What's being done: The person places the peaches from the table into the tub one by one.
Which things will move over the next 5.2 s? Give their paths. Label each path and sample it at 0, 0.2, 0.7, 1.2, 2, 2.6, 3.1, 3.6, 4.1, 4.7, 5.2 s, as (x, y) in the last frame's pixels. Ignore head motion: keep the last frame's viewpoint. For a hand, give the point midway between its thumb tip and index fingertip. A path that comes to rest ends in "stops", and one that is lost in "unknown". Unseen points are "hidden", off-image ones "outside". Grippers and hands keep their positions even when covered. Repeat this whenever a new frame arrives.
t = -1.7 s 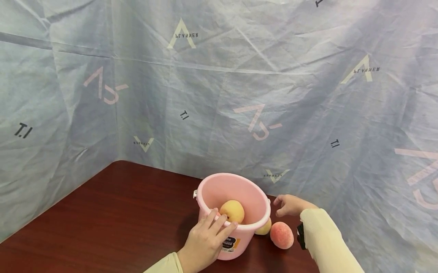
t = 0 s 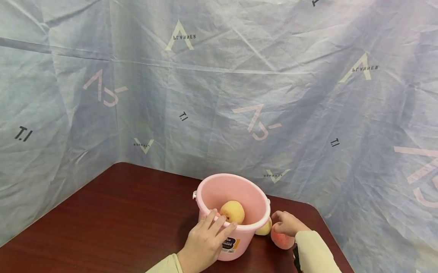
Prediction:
pink peach: (283, 237) (283, 237) (283, 236) (282, 237) (281, 248) (279, 251) (282, 247) (286, 245) (288, 236) (287, 224) (285, 217)
right hand: (276, 225) (276, 227) (274, 232) (274, 235) (279, 250) (275, 250) (277, 246) (281, 243) (283, 234) (281, 222) (280, 215)

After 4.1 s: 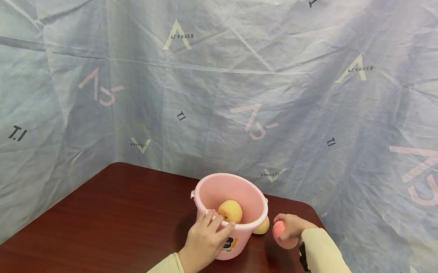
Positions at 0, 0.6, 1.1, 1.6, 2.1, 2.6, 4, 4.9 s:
pink peach: (285, 234) (285, 223) (283, 216) (282, 206) (281, 203) (281, 207) (289, 208) (285, 199)
right hand: (281, 233) (279, 221) (277, 214) (276, 203) (276, 199) (276, 204) (283, 207) (279, 199)

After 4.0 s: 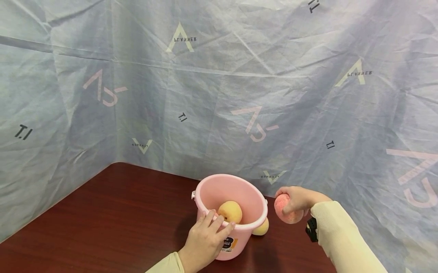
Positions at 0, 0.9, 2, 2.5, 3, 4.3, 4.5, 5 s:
pink peach: (288, 209) (285, 199) (273, 195) (262, 191) (251, 190) (235, 194) (235, 195) (217, 218)
right hand: (283, 207) (279, 200) (265, 196) (254, 193) (244, 192) (228, 196) stops

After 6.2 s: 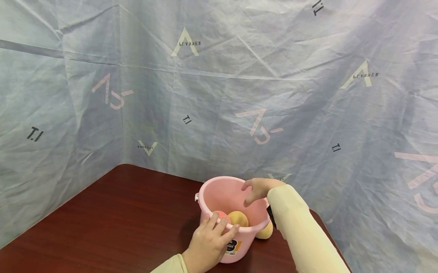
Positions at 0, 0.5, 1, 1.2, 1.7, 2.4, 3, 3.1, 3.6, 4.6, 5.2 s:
yellow peach: (264, 229) (264, 229) (264, 229) (264, 229) (264, 229) (264, 229) (264, 229) (264, 229) (263, 228) (267, 241) (269, 250)
right hand: (243, 200) (250, 199) (262, 198) (267, 201) (273, 202) (272, 213) (250, 213) (246, 214) (242, 216) (261, 244) (262, 251)

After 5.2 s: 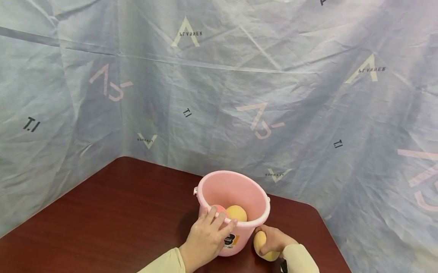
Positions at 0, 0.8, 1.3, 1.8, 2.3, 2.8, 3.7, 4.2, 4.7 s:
yellow peach: (267, 246) (271, 256) (271, 257) (272, 258) (272, 260) (277, 254) (281, 238) (284, 229) (283, 221)
right hand: (260, 246) (265, 257) (265, 257) (266, 259) (266, 261) (270, 254) (275, 238) (279, 228) (280, 220)

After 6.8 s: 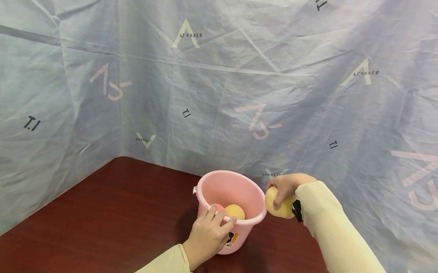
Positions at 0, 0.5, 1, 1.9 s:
yellow peach: (281, 202) (266, 197) (250, 193) hidden
right hand: (274, 202) (258, 197) (243, 191) unknown

